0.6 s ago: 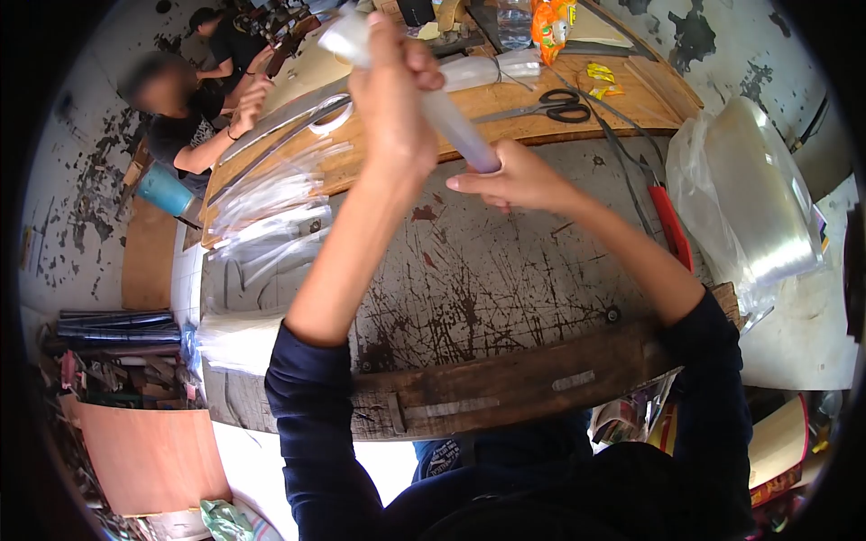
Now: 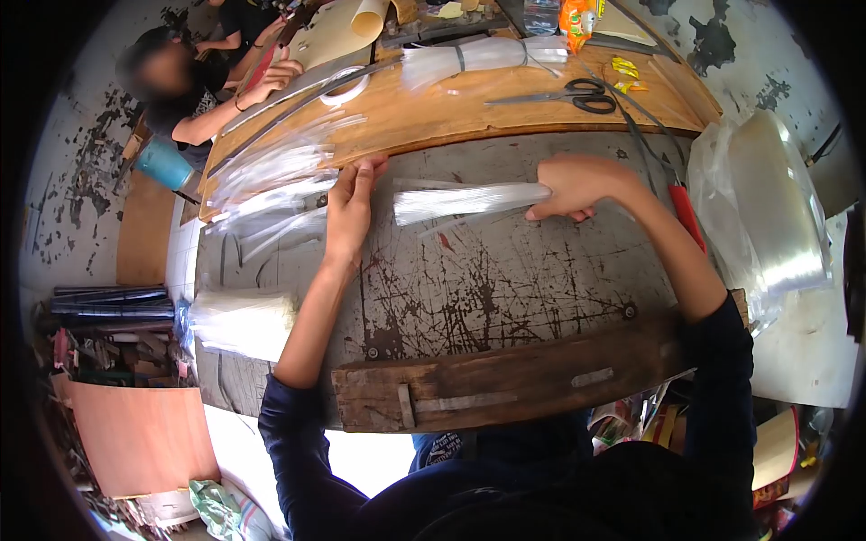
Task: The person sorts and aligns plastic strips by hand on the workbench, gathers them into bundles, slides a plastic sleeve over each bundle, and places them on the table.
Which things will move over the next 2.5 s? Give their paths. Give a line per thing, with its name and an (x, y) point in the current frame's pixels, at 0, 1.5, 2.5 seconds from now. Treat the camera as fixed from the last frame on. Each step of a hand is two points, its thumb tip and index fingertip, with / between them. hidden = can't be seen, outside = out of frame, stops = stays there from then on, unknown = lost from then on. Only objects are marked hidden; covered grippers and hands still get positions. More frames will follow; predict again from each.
left hand: (369, 160)/(380, 156) (438, 229)/(440, 183) (407, 232)/(417, 199)
right hand: (534, 220)/(567, 216) (601, 214)/(587, 163) (594, 212)/(595, 193)

